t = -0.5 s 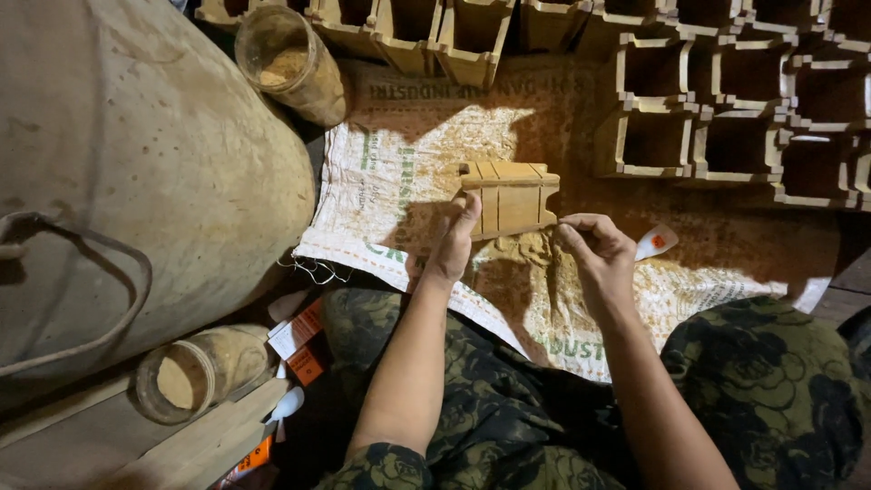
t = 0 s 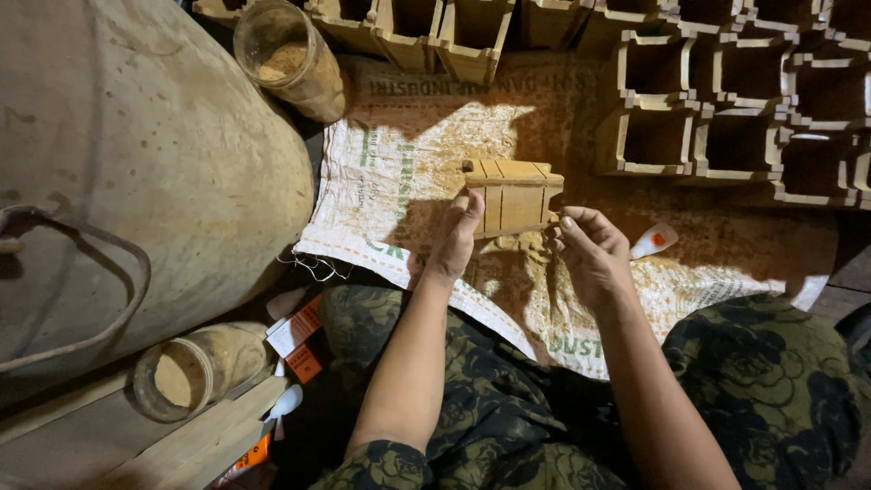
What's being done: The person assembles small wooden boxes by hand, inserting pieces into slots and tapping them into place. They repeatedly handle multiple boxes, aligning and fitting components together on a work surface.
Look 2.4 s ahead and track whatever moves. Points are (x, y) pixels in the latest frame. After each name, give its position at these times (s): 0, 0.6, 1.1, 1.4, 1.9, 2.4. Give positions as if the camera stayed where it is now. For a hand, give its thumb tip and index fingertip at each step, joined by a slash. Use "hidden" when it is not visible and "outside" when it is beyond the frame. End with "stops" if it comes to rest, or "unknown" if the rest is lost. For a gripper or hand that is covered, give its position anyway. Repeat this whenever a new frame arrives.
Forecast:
left hand: (475, 203)/(481, 187) (479, 207)/(485, 196) (483, 206)/(491, 204) (483, 203)/(494, 211) (485, 201)/(487, 228) (478, 190)/(475, 179)
right hand: (565, 221)/(569, 211) (553, 221)/(562, 212) (557, 221)/(567, 214) (551, 227)/(567, 215) (559, 226)/(569, 215) (539, 237)/(530, 213)

